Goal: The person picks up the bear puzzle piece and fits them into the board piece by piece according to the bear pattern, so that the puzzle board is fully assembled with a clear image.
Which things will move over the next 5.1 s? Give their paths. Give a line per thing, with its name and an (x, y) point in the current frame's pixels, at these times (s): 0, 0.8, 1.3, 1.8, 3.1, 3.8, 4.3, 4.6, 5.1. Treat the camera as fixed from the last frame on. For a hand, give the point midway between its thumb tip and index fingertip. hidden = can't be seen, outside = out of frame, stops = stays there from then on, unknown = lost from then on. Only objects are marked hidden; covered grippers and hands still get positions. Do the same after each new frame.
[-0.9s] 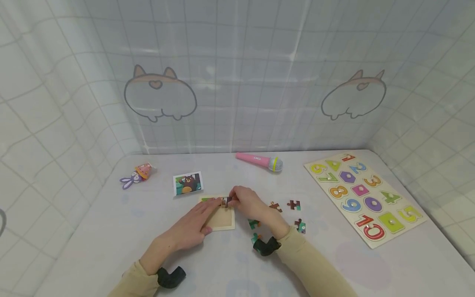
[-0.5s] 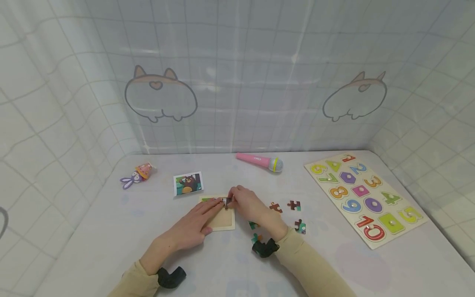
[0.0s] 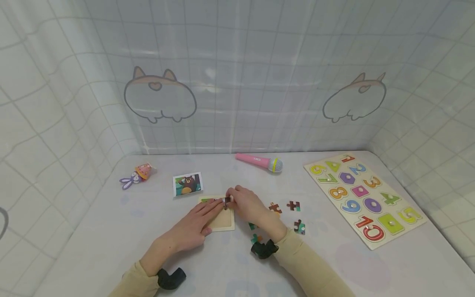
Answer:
left hand: (210, 218) (211, 217) (211, 218) (210, 218) (209, 218) (209, 217) (209, 217) (207, 217) (199, 219)
right hand: (220, 204) (220, 204) (220, 204) (222, 197) (248, 223) (249, 226) stops

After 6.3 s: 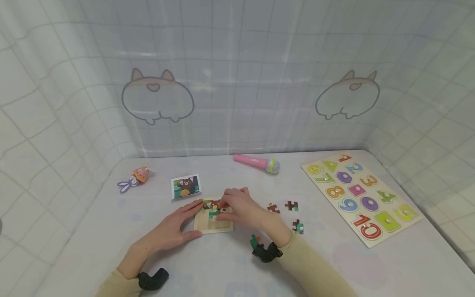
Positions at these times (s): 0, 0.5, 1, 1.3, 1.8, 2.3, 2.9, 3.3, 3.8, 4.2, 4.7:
green and teal edge puzzle piece: (215, 214) (204, 214) stops
right hand: (211, 218) (199, 220) (199, 220) (199, 218) (199, 216) (199, 219) (206, 211) (212, 207) stops

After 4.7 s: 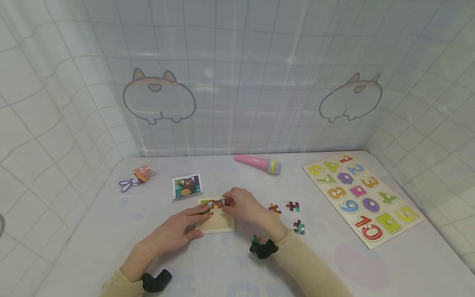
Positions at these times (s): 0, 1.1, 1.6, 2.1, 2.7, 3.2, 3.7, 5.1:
brown and orange center puzzle piece: (275, 209) (275, 209) (275, 210) (275, 210) (275, 210) (275, 210) (274, 210) (244, 210)
right hand: (216, 206) (271, 203) (270, 211) (270, 211) (271, 212) (271, 212) (271, 212) (241, 212)

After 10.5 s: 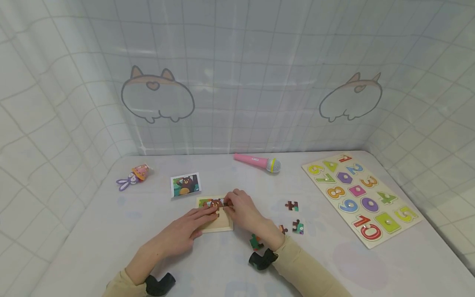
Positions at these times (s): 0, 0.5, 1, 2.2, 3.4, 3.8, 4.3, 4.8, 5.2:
dark brown puzzle piece with teal corner: (292, 205) (292, 205) hidden (292, 205) (292, 205) (292, 205) (289, 203) (283, 204) (259, 207)
right hand: (217, 208) (228, 203) (271, 200) (289, 208) (289, 209) (289, 208) (286, 206) (279, 208) (255, 211)

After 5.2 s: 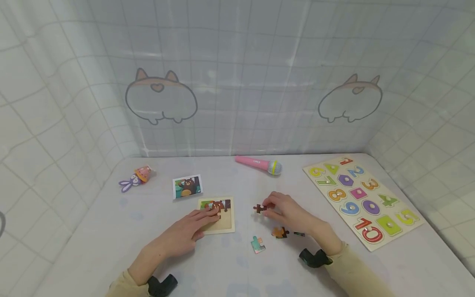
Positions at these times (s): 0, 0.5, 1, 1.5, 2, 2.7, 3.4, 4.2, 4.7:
dark brown puzzle piece with teal corner: (260, 209) (231, 209) (225, 212) stops
right hand: (257, 213) (225, 214) (215, 218) (219, 216) (219, 217) (220, 215) (221, 216) (227, 212) (244, 227)

